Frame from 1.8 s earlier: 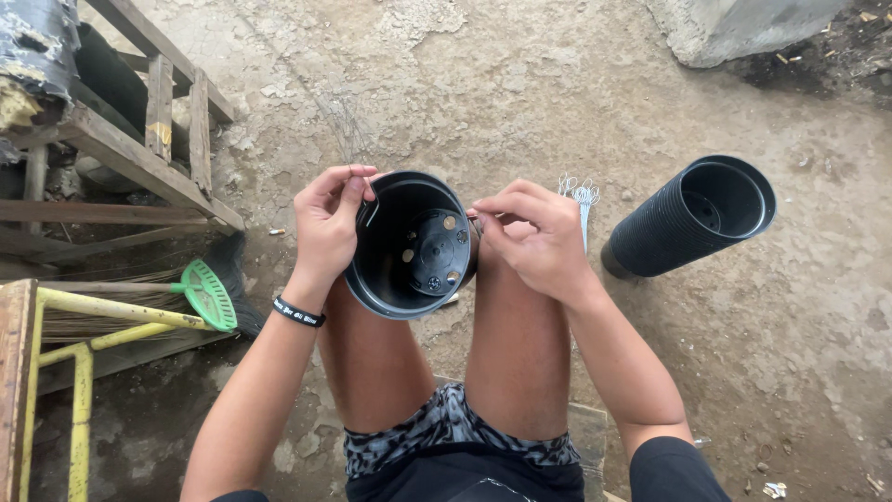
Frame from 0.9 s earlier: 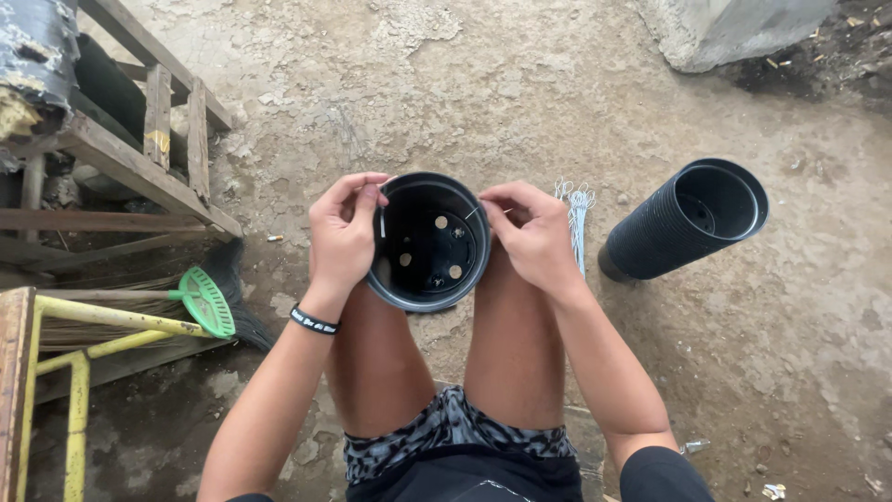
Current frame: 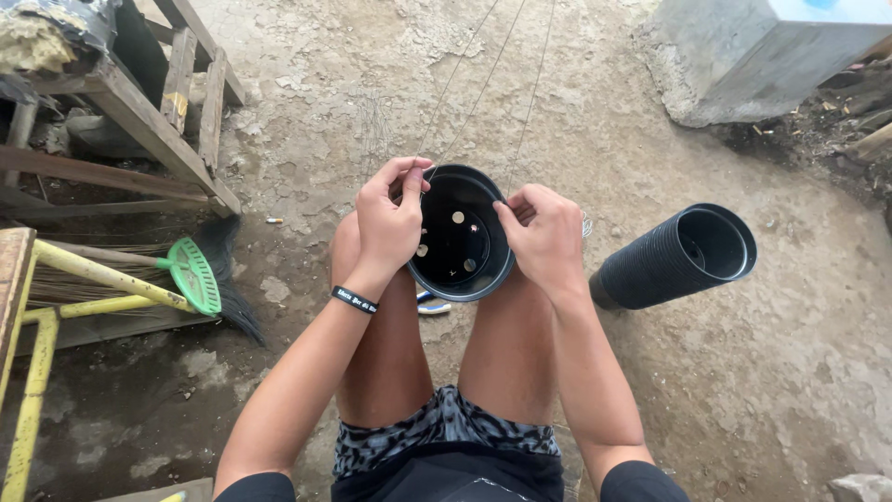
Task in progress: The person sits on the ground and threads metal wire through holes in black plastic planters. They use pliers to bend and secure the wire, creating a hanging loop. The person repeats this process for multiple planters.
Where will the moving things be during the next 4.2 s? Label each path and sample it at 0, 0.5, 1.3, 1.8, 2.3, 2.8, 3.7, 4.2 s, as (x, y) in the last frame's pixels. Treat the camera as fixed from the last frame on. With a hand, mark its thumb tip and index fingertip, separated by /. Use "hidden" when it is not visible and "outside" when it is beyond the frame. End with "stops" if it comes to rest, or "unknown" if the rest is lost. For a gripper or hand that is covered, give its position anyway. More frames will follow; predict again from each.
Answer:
black plastic planter: (457, 233) (459, 231) (475, 229) (457, 224) (461, 226) (463, 228) (467, 242) (466, 245)
metal wire hanger: (481, 91) (460, 135) (482, 138) (471, 137) (480, 128) (474, 129) (431, 141) (436, 144)
left hand: (420, 170)/(429, 166) (403, 165)/(413, 154) (401, 212)/(398, 199) (428, 211)/(424, 196) (431, 216)/(424, 199) (430, 227)/(425, 211) (427, 273)/(419, 262) (436, 278)/(431, 270)
right hand: (498, 204)/(511, 210) (485, 200)/(503, 184) (423, 253)/(426, 234) (461, 245)/(458, 229) (460, 245)/(455, 229) (451, 253)/(445, 231) (466, 292)/(452, 275) (469, 292)/(456, 280)

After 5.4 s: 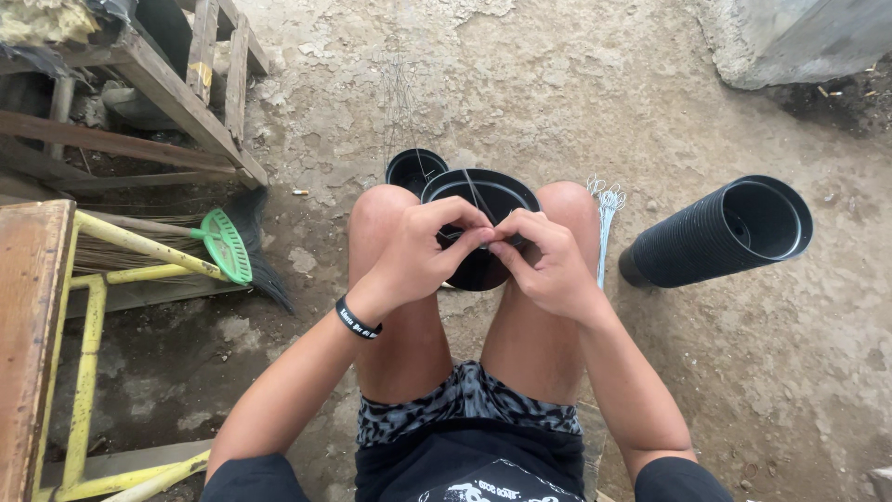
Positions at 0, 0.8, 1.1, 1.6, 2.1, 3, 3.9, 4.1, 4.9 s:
metal wire hanger: (460, 146) (473, 153) (461, 142) (461, 141) (462, 129) (474, 129) (481, 136) (481, 132) (472, 154)
left hand: (490, 235)/(487, 225) (499, 226)/(499, 222) (502, 228)/(501, 224) (500, 224)/(498, 223) (498, 227)/(505, 213) (489, 262)/(489, 252) (482, 265)/(486, 261) (490, 263)/(489, 259) (491, 272)/(485, 270)
right hand: (495, 246)/(496, 239) (497, 255)/(498, 240) (495, 255)/(498, 244) (493, 256)/(498, 243) (495, 241)/(497, 234) (502, 244)/(508, 246) (506, 236)/(512, 238) (505, 243)/(511, 243) (508, 292)/(506, 287)

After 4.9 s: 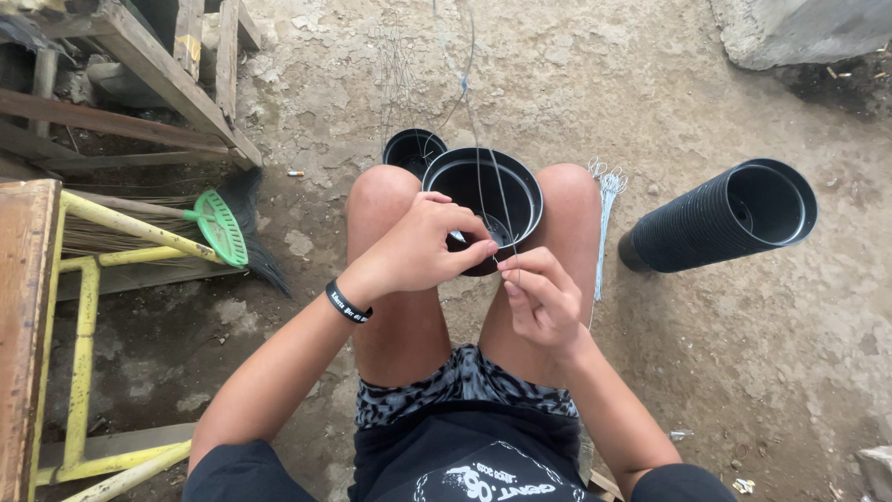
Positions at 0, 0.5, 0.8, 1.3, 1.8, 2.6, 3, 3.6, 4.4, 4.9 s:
metal wire hanger: (474, 132) (452, 160) (432, 171) (455, 134) (482, 123) (496, 90) (490, 83) (482, 86) (477, 76) (507, 83)
left hand: (492, 254)/(486, 252) (495, 266)/(486, 263) (497, 263)/(489, 259) (489, 255)/(489, 251) (494, 266)/(496, 257) (500, 260)/(495, 255) (498, 256)/(494, 253) (501, 254)/(496, 250) outside outside
right hand: (509, 275)/(507, 270) (502, 290)/(502, 287) (504, 292)/(503, 290) (509, 275)/(512, 275) (518, 237)/(519, 245) (525, 144)/(508, 170) (530, 135)/(512, 161) (515, 226)/(505, 217) (494, 252)/(490, 247) (499, 256)/(497, 237)

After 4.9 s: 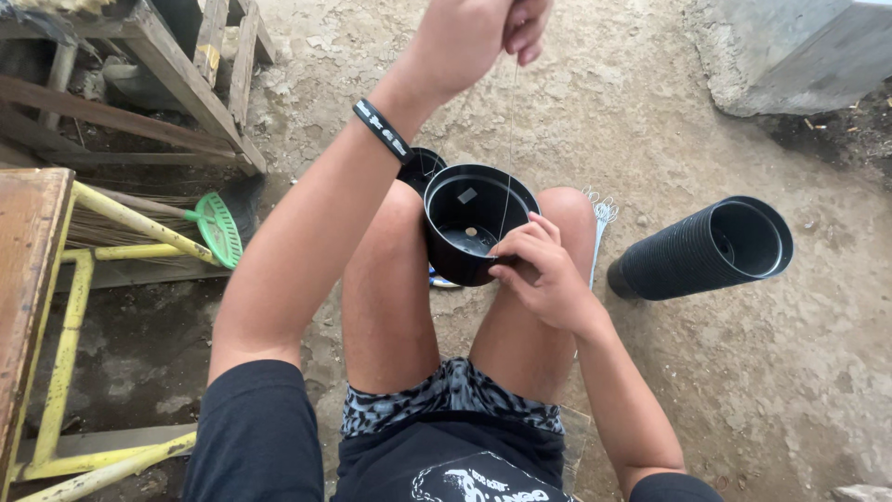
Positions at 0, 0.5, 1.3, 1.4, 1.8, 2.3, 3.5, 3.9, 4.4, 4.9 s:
black plastic planter: (479, 224) (477, 192) (501, 213) (490, 212) (485, 210) (482, 209) (497, 205) (524, 175) (520, 167) (506, 157)
metal wire hanger: (510, 112) (553, 112) (537, 131) (536, 133) (540, 132) (528, 123) (550, 120) (569, 117) (518, 122) (444, 107)
left hand: outside/(515, 23) outside/(602, 10) (508, 208)/(495, 186) (507, 246)/(505, 226) (511, 248)/(510, 241) (509, 247)/(507, 247) (505, 258)/(504, 253) (499, 228)/(491, 221) (466, 198)/(459, 195) (454, 198)/(440, 164)
right hand: (494, 271)/(493, 254) (453, 277)/(467, 233) (518, 248)/(524, 234) (520, 248)/(524, 234) (536, 225)/(534, 220) (519, 212)/(521, 219) (534, 256)/(532, 248) (517, 246)/(522, 240) (488, 226)/(488, 228) (480, 228)/(478, 220)

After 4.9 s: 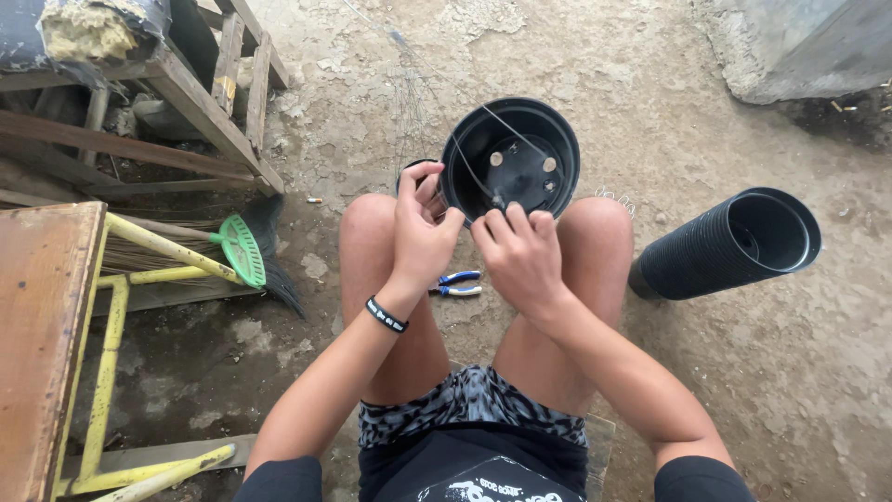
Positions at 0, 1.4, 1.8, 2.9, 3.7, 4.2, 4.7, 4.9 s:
black plastic planter: (510, 163) (495, 194) (496, 199) (431, 140) (417, 125) (421, 117) (448, 106) (450, 108)
metal wire hanger: (446, 119) (503, 141) (524, 134) (315, 182) (300, 197) (333, 209) (406, 211) (402, 212)
blue-handled pliers: (453, 284) (453, 284) (453, 284) (453, 284) (440, 276) (524, 159) (506, 133) (507, 137)
left hand: (462, 207)/(446, 174) (484, 266)/(483, 259) (486, 269)/(486, 262) (416, 92)/(425, 82) (391, 107)/(409, 93) (398, 103)/(421, 87) (425, 99)/(454, 81) (429, 100)/(457, 82)
right hand: (488, 235)/(486, 227) (520, 265)/(516, 256) (527, 267)/(520, 262) (517, 215)/(512, 196) (454, 294)/(449, 274) (528, 199)/(524, 198) (511, 174)/(509, 188) (510, 172)/(507, 186)

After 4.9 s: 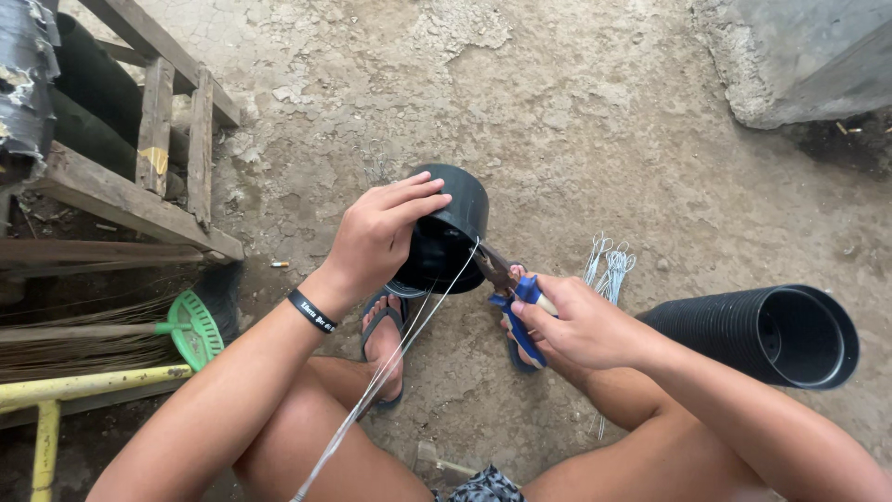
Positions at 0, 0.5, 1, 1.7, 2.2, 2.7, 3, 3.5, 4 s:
black plastic planter: (436, 227) (446, 236) (446, 237) (444, 236) (431, 227) (374, 129) (388, 107) (508, 182) (491, 309)
metal wire hanger: (383, 372) (415, 383) (420, 384) (442, 391) (401, 386) (407, 81) (446, 94) (525, 119) (472, 243)
blue-handled pliers: (514, 293) (523, 294) (526, 297) (520, 313) (514, 318) (543, 326) (499, 376) (473, 370) (473, 370)
left hand: (410, 215)/(445, 197) (421, 221)/(453, 204) (418, 224)/(453, 206) (424, 236)/(461, 224) (411, 210)/(439, 195) (310, 135)/(312, 99) (325, 144)/(306, 87) (459, 209)/(437, 173) (446, 191)/(454, 156)
right hand: (514, 305)/(510, 314) (520, 302)/(511, 303) (522, 305)/(515, 306) (505, 344)/(507, 339) (517, 339)/(490, 335) (553, 355)/(547, 338) (518, 383)/(515, 365) (484, 288)/(483, 266) (526, 366)/(508, 352)

